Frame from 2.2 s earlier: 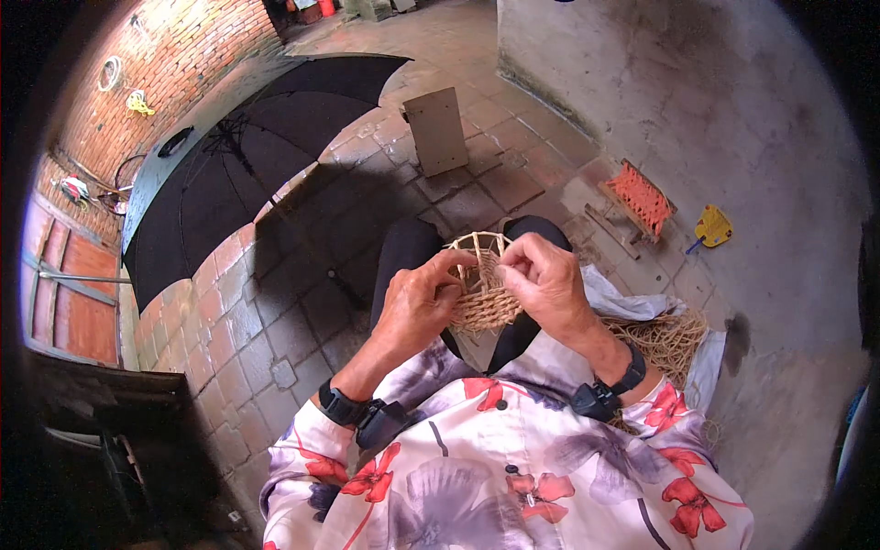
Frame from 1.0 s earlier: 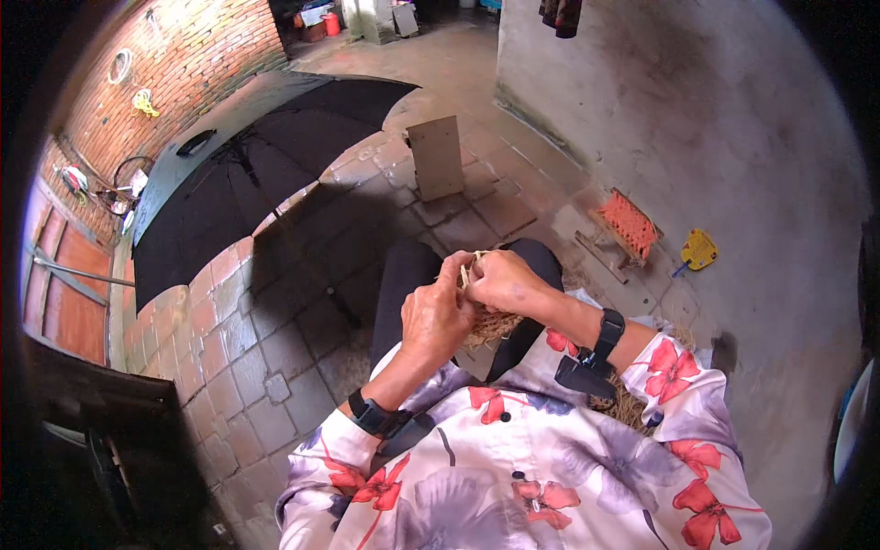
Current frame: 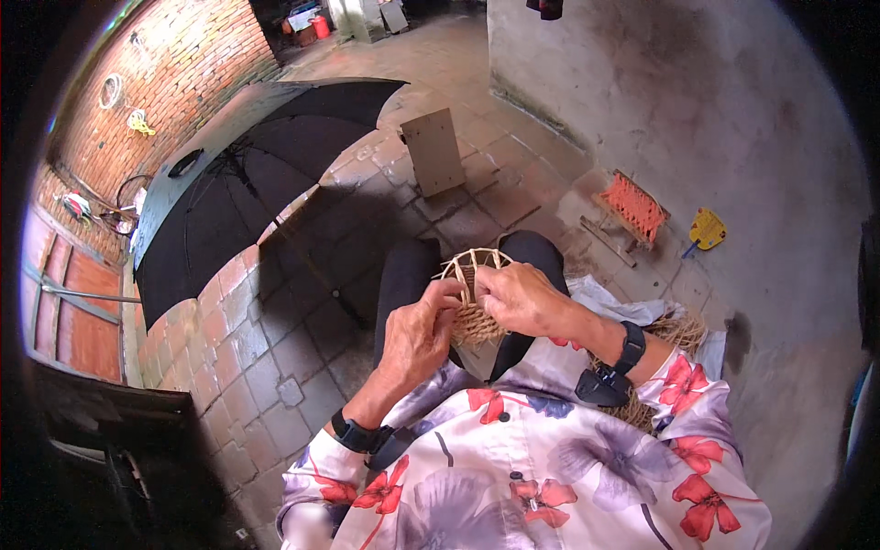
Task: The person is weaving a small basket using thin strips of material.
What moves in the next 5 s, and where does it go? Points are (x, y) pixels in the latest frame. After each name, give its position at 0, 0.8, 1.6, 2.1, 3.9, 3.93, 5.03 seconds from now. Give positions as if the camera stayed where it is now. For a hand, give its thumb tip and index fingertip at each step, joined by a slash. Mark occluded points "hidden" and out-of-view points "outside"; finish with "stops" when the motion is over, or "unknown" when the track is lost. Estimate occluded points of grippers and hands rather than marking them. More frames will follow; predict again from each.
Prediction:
small partly woven basket: (474, 296) (474, 309) (447, 266) (407, 274) (420, 296) (420, 296) (397, 309)
left hand: (446, 311)/(452, 286) (491, 284)/(516, 276) (441, 221)/(437, 230) (371, 268)/(379, 266) (386, 291)/(389, 288) (387, 292)/(390, 289) (359, 303)/(363, 292)
right hand: (484, 300)/(486, 295) (557, 272)/(548, 268) (642, 357)/(639, 362) (578, 377)/(580, 373) (628, 330)/(625, 333) (623, 333)/(620, 335) (582, 357)/(582, 358)

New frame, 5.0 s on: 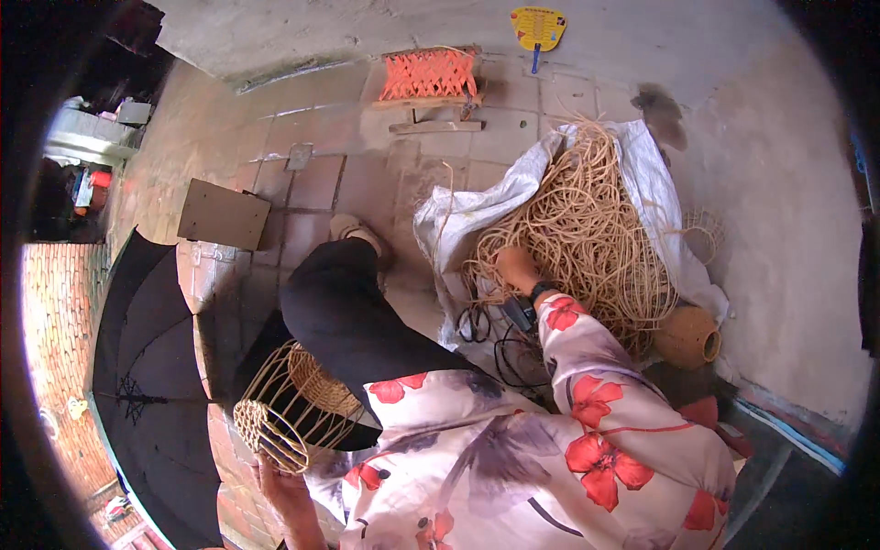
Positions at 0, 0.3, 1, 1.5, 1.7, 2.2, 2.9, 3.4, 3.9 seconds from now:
long twisted straw strand: hidden hidden (460, 223) (296, 440) (317, 428) (384, 321) (301, 461) (359, 427) (304, 409)
left hand: (259, 460)/(256, 442) (258, 462)/(258, 448) (258, 459)/(261, 446) (315, 467)/(292, 437) (268, 466)/(272, 459) (205, 510)/(205, 512) (288, 478)/(280, 465) (338, 478)/(338, 468) (313, 447)/(303, 451)
right hand: (495, 261)/(497, 258) (503, 257)/(504, 256) (455, 248)/(459, 249) (339, 465)/(332, 467) (381, 400)/(373, 392) (633, 110)/(631, 112) (308, 447)/(277, 423) (393, 369)/(373, 359) (322, 406)/(311, 403)

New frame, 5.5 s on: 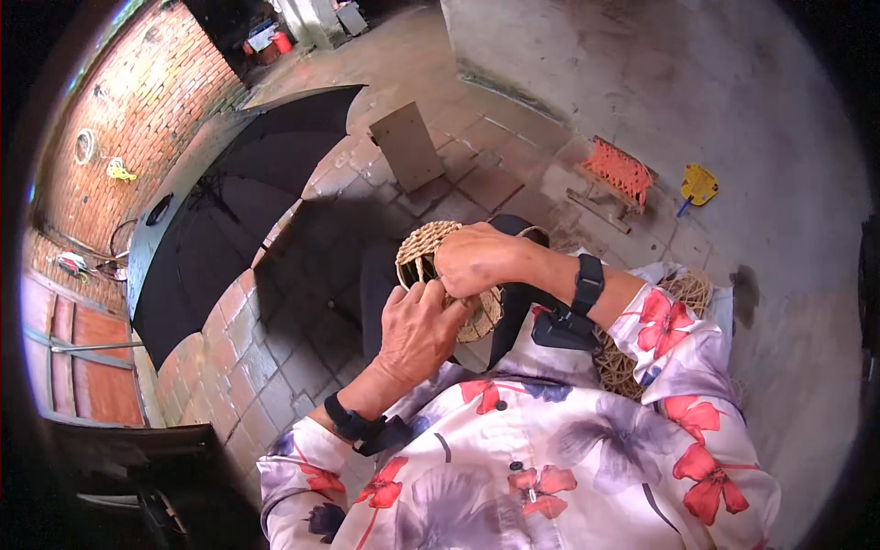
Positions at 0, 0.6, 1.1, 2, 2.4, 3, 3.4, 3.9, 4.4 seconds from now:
long twisted straw strand: (451, 294) (457, 293) (474, 311) (438, 252) (443, 266) (461, 296) (438, 269) (444, 286) (451, 297)
left hand: (453, 318)/(468, 301) (451, 323)/(463, 304) (487, 360)/(499, 348) (422, 218)/(422, 217) (391, 235)/(390, 223) (457, 327)/(479, 304) (431, 254)/(427, 249) (442, 249)/(435, 238) (436, 317)/(438, 312)
right hand: (455, 283)/(461, 280) (454, 286)/(458, 280) (453, 279)/(455, 265) (474, 298)/(456, 277) (484, 307)/(470, 288) (440, 288)/(462, 297) (480, 297)/(470, 277) (479, 311)/(460, 280) (472, 306)/(458, 300)

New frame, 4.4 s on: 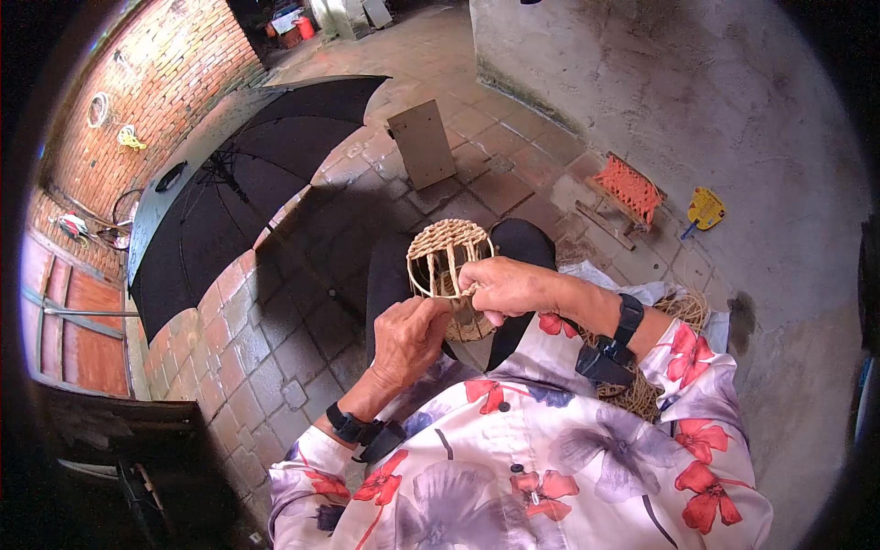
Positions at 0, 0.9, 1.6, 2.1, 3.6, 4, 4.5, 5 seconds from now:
long twisted straw strand: (458, 294) (466, 298) (436, 287) (457, 299) (442, 282) (453, 296) (456, 299) (444, 300)
left hand: (442, 313)/(444, 308) (459, 312)/(466, 305) (423, 283)/(417, 280) (447, 342)/(442, 336) (436, 253)/(428, 249) (430, 303)/(426, 303) (472, 329)/(446, 322) (429, 313)/(422, 312)

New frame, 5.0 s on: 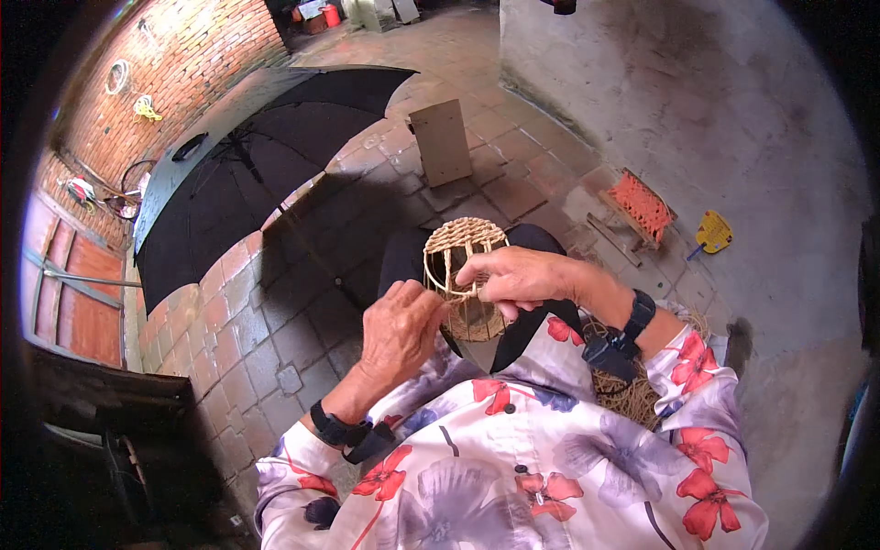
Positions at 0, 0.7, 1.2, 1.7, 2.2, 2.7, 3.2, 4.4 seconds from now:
long twisted straw strand: (458, 297) (456, 277) (464, 295) (460, 293) (478, 288) (472, 288) (453, 282) (480, 300)
left hand: (442, 308)/(434, 306) (454, 255)/(443, 251) (454, 327)/(456, 307) (444, 305)/(438, 298) (456, 275)/(445, 270) (460, 280)/(459, 274) (427, 260)/(438, 245) (445, 314)/(438, 318)
right hand: (487, 299)/(473, 297) (484, 312)/(472, 278) (485, 306)/(468, 301) (484, 302)/(467, 298) (503, 276)/(499, 274) (482, 294)/(486, 285) (476, 298)/(468, 284) (492, 277)/(487, 279)

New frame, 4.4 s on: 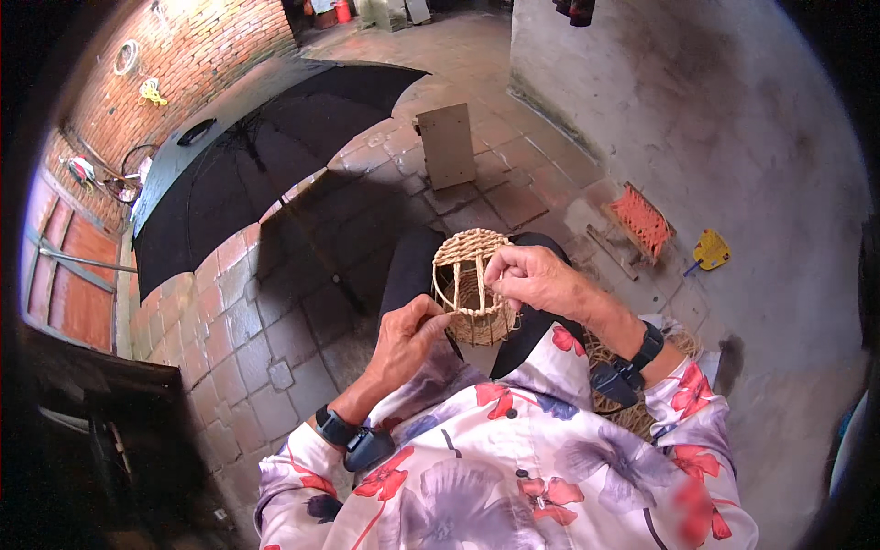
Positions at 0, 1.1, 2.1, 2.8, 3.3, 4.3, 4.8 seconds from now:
long twisted straw strand: (484, 308) (487, 308) (476, 305) (484, 309) (482, 290) (489, 313) (514, 318)
left hand: (447, 320)/(440, 323) (462, 310)/(465, 303) (463, 310)/(461, 299) (467, 305)/(463, 302) (467, 285)/(475, 262) (476, 322)/(474, 308) (482, 311)/(485, 303)
right hand: (497, 286)/(492, 287) (497, 284)/(497, 284) (485, 293)/(493, 289) (492, 290)/(486, 289) (492, 307)/(494, 302) (496, 317)/(505, 311) (527, 307)/(536, 301)

